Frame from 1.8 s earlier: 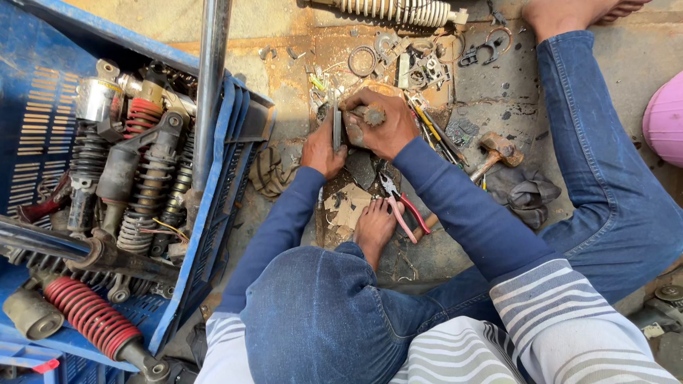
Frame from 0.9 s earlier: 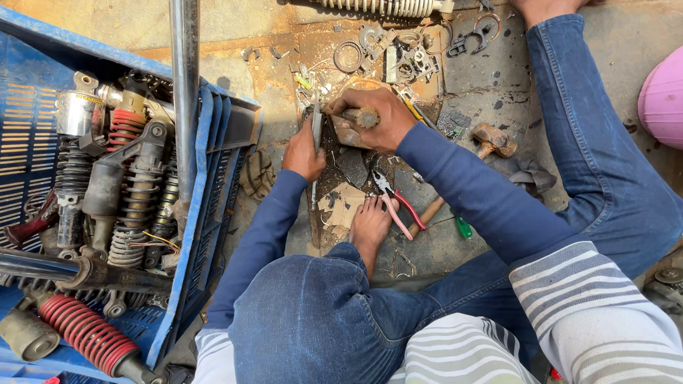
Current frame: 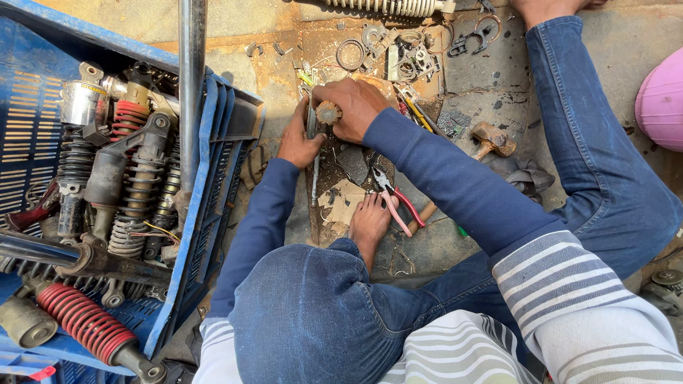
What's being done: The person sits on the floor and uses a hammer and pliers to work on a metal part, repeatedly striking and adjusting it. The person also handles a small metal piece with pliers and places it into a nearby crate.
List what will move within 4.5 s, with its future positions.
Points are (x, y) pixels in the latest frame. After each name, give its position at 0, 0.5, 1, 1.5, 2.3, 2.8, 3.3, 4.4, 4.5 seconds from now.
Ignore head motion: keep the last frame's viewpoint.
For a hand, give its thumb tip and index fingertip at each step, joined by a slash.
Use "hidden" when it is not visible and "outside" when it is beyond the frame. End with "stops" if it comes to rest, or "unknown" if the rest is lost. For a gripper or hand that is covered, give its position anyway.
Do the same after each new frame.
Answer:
grey clothes-iron soleplate: (311, 117) (315, 117) (358, 125) (354, 121) (360, 127) (345, 115) (334, 113) (320, 113) (317, 109)
rusty steel chisel: (326, 113) (391, 106) (435, 116) (423, 112) (443, 114) (452, 129) (448, 138) (391, 121) (389, 115)
left hand: (324, 136)/(304, 95) (313, 136)/(300, 122) (353, 131)/(329, 128) (353, 143)/(335, 142) (358, 146)/(345, 145) (346, 135)/(326, 131) (336, 126)/(321, 130) (310, 136)/(309, 107) (307, 132)/(305, 104)
right hand: (340, 121)/(319, 102) (388, 118)/(384, 104) (423, 124)/(427, 110) (414, 117)/(419, 106) (434, 120)/(440, 107) (445, 132)/(452, 121) (442, 143)/(446, 132) (392, 139)/(372, 110) (383, 128)/(368, 104)

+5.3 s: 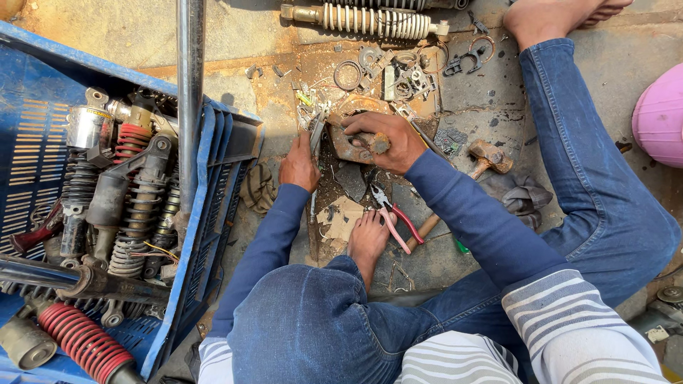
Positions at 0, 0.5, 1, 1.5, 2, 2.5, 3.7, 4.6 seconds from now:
grey clothes-iron soleplate: (317, 133) (316, 132) (315, 139) (309, 135) (310, 137) (353, 150) (349, 153) (346, 155)
rusty steel chisel: (369, 141) (349, 119) (343, 126) (328, 121) (345, 133) (470, 180) (424, 148) (510, 117)
left hand: (311, 160)/(307, 133) (309, 159)/(305, 134) (313, 162)/(308, 130) (319, 158)/(299, 114) (311, 150)/(308, 128) (349, 186)/(358, 140) (352, 186)/(322, 142) (373, 232)/(363, 233)
right hand: (359, 148)/(348, 131) (342, 130)/(339, 115) (337, 133)/(334, 120) (329, 132)/(324, 116) (342, 138)/(331, 126) (458, 187)/(458, 173) (409, 152)/(415, 142) (490, 136)/(514, 119)

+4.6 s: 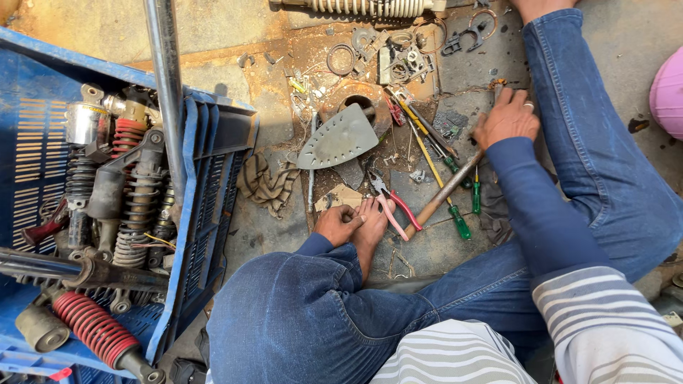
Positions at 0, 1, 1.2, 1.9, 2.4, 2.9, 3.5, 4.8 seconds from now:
rusty steel chisel: (498, 96) (495, 135) stops
pliers with red and pink handles: (390, 201) (337, 217) (312, 210) (307, 216) (316, 198) (318, 195) (320, 194) (328, 172)
wooden-handled hammer: (454, 183) (454, 183) (454, 183) (454, 183) (454, 183) (456, 195) (475, 205) (572, 123)
left hand: (363, 218)/(354, 220) (336, 221)/(342, 221) (317, 219)/(323, 214) (314, 227)/(315, 224) (326, 209)/(322, 208) (331, 211)/(326, 211) (383, 218)/(386, 211) (330, 208)/(320, 200)
right hand: (481, 116)/(507, 97) (355, 229)/(356, 217) (345, 229)/(349, 215) (363, 218)/(366, 206) (384, 211)/(387, 198) (447, 184)/(484, 180) (468, 182)/(467, 190) (591, 162)/(533, 138)

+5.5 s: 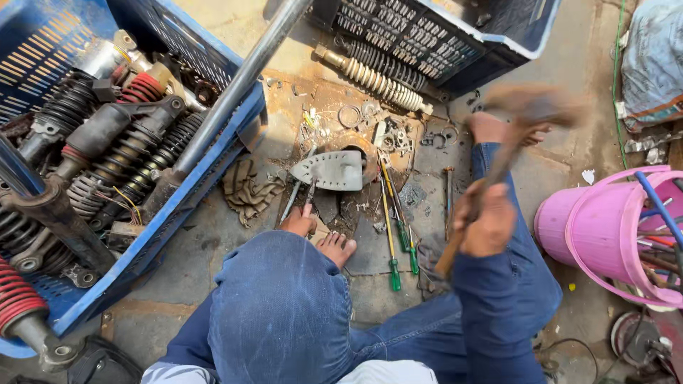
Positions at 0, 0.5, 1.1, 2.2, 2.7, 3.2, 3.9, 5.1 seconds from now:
wooden-handled hammer: (502, 165) (387, 193) (384, 206) (653, 176) (472, 185) (401, 205) (407, 206) (556, 192)
left hand: (314, 225)/(302, 217) (317, 230)/(304, 221) (321, 221)/(304, 214) (318, 215)/(306, 216) (318, 220)/(307, 220) (320, 210)/(302, 207) (319, 216)/(299, 209) (319, 210)/(300, 204)
right hand: (503, 191)/(473, 197) (375, 200)/(384, 210) (390, 213)/(395, 211) (535, 215)/(505, 200) (438, 198)/(424, 210) (385, 204)/(387, 206) (384, 218)/(391, 224) (450, 207)/(442, 196)

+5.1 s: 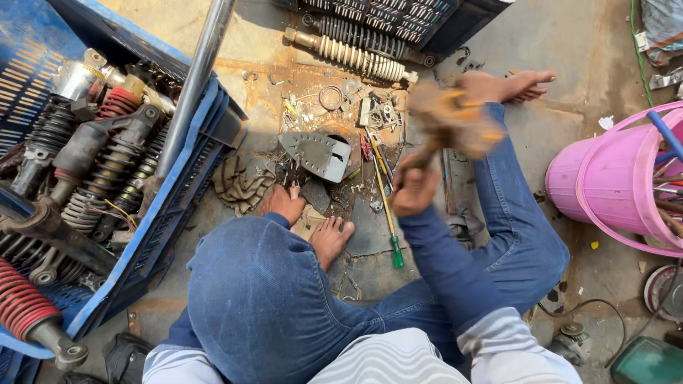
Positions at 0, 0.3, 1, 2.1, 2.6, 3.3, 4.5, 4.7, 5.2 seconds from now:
grey clothes-iron soleplate: (318, 155) (314, 156) (328, 130) (328, 130) (287, 147) (275, 183) (279, 195) (278, 195) (307, 201)
pliers with red and pink handles: (293, 183) (289, 184) (287, 177) (283, 135) (240, 158) (232, 197) (239, 211) (234, 214) (244, 203)
wooden-handled hammer: (432, 147) (432, 156) (406, 171) (391, 184) (397, 171) stops
left hand: (299, 196)/(281, 192) (297, 196)/(276, 192) (291, 187)/(280, 189) (302, 138)/(285, 132) (264, 165)/(249, 158) (258, 201)/(244, 195) (350, 224)/(339, 218) stops
right hand: (413, 176)/(409, 166) (429, 159)/(419, 176) (400, 182)/(403, 195) (381, 208)/(396, 199) (334, 167)/(326, 159) (347, 156)/(344, 145) (400, 130)/(394, 132) (370, 164)/(366, 165) (350, 178)/(342, 176)

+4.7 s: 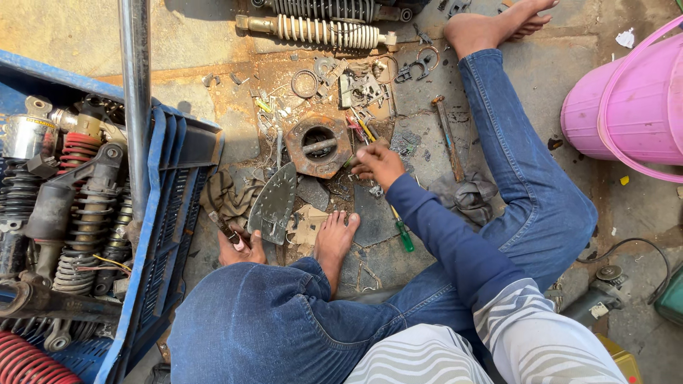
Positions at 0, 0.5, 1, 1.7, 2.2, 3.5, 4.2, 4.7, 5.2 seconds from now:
grey clothes-iron soleplate: (273, 204) (304, 205) (331, 138) (330, 150) (325, 154) stops
pliers with red and pink handles: (232, 237) (239, 223) (261, 208) (289, 221) (292, 220) (302, 218) (293, 222) stops
left hand: (356, 221)/(345, 213) (356, 219)/(346, 212) (283, 209)/(284, 197) (313, 234)/(312, 221) (297, 227)/(288, 223) (311, 243)/(309, 230) (296, 241)/(296, 234) (296, 243)/(297, 233) (301, 237)/(290, 220)
right hand: (361, 153)/(357, 154) (341, 177)/(333, 174) (344, 186)/(341, 172) (336, 186)/(346, 173) (318, 194)/(323, 190) (318, 194)/(321, 191) (318, 194)/(323, 192) (329, 191)/(334, 183) (396, 190)/(413, 174)

